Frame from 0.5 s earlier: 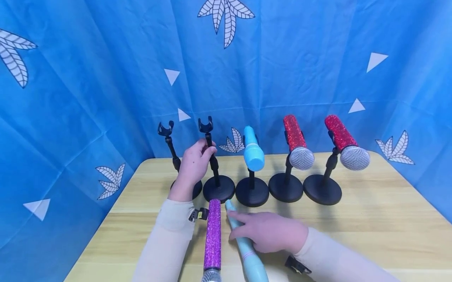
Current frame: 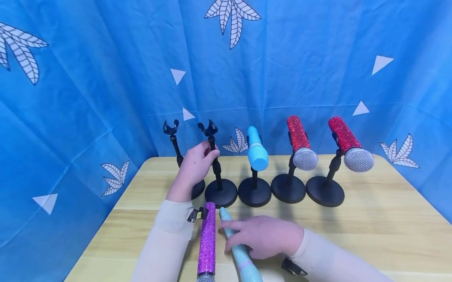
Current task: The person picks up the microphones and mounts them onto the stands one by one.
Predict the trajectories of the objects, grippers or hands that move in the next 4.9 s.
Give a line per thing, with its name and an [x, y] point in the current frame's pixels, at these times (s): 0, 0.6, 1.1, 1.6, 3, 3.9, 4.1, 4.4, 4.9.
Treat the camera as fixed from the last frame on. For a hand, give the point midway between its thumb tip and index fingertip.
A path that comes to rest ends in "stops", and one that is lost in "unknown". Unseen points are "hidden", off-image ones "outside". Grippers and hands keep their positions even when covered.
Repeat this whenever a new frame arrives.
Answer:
pale mint microphone: [239, 251] [241, 252] [255, 219] [268, 182] [229, 138] [224, 145] [224, 157] [224, 166] [223, 167]
black microphone stand: [216, 166] [217, 174] [221, 183] [224, 193] [227, 200] [228, 201] [228, 200] [228, 202] [228, 206]
left hand: [214, 151] [215, 160] [220, 172] [224, 182] [228, 186] [228, 188] [228, 188] [224, 187] [226, 184]
right hand: [236, 253] [236, 251] [244, 226] [250, 190] [213, 143] [217, 161] [218, 164] stops

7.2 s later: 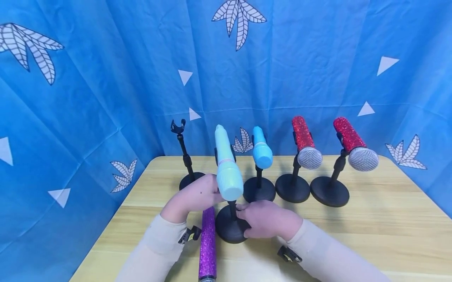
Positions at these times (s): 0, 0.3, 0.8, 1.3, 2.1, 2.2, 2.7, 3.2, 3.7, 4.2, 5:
pale mint microphone: [226, 162] [226, 162] [226, 162] [227, 163] [226, 167] [226, 167] [226, 169] [228, 177] stops
black microphone stand: [232, 206] [233, 207] [233, 207] [232, 207] [232, 210] [232, 210] [233, 213] [233, 220] stops

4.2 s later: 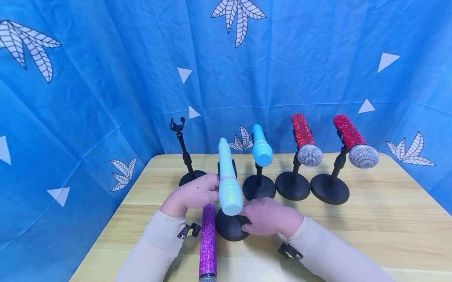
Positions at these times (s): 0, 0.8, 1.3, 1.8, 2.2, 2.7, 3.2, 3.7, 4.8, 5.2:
pale mint microphone: [227, 176] [227, 176] [228, 176] [227, 176] [227, 177] [227, 176] [221, 169] [221, 169] [216, 148] [216, 145]
black microphone stand: [233, 219] [233, 219] [233, 219] [233, 219] [232, 219] [233, 219] [227, 210] [229, 210] [222, 172] [221, 168]
left hand: [224, 196] [227, 193] [226, 192] [228, 191] [226, 194] [226, 196] [218, 198] [229, 224] [222, 196] [222, 192]
right hand: [240, 225] [240, 225] [240, 224] [239, 223] [239, 224] [239, 222] [234, 216] [237, 228] [228, 206] [229, 200]

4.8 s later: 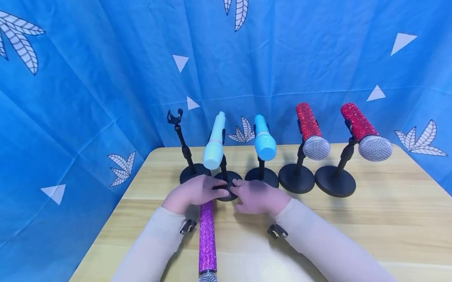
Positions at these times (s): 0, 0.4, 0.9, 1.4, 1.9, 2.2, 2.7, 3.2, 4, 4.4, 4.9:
purple glitter microphone: [207, 244] [207, 244] [207, 244] [207, 244] [207, 244] [208, 242] [216, 243] [213, 234] [258, 169] [265, 154] [248, 149]
black microphone stand: [186, 151] [186, 151] [186, 151] [186, 151] [187, 152] [186, 151] [178, 159] [175, 171] [223, 207] [234, 210] [237, 206]
left hand: [224, 190] [224, 186] [217, 181] [186, 155] [178, 140] [180, 141] [174, 140] [171, 149] [224, 191] [236, 192] [237, 190]
right hand: [230, 200] [231, 194] [230, 197] [221, 212] [204, 239] [205, 245] [211, 247] [211, 236] [243, 175] [248, 152] [236, 146]

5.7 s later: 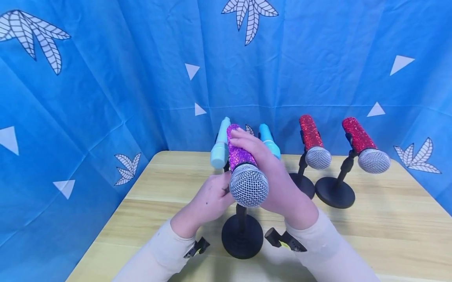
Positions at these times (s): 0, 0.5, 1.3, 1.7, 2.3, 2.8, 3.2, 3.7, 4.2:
purple glitter microphone: [242, 158] [242, 158] [246, 162] [246, 163] [250, 159] [246, 158] [245, 161] [250, 159] [252, 155]
left hand: [238, 189] [243, 190] [246, 193] [246, 195] [248, 192] stops
right hand: [230, 165] [230, 167] [231, 165] [231, 165] [237, 158] [230, 167] [230, 166] [236, 160] [242, 156]

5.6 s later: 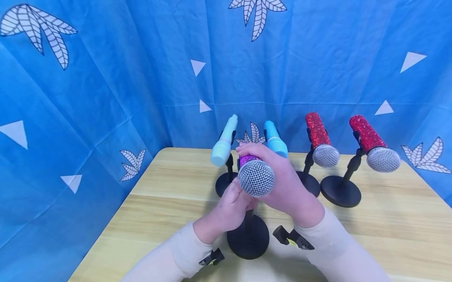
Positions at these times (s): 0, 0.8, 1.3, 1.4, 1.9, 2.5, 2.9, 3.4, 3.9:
black microphone stand: [249, 213] [249, 216] [250, 221] [249, 219] [248, 219] [248, 219] [248, 221] stops
left hand: [253, 195] [254, 177] [255, 177] [254, 177] [252, 176] [251, 174] [251, 173] [254, 181] [250, 201]
right hand: [238, 165] [235, 168] [234, 170] [234, 169] [237, 171] [237, 172] [241, 168] [259, 184] [251, 231]

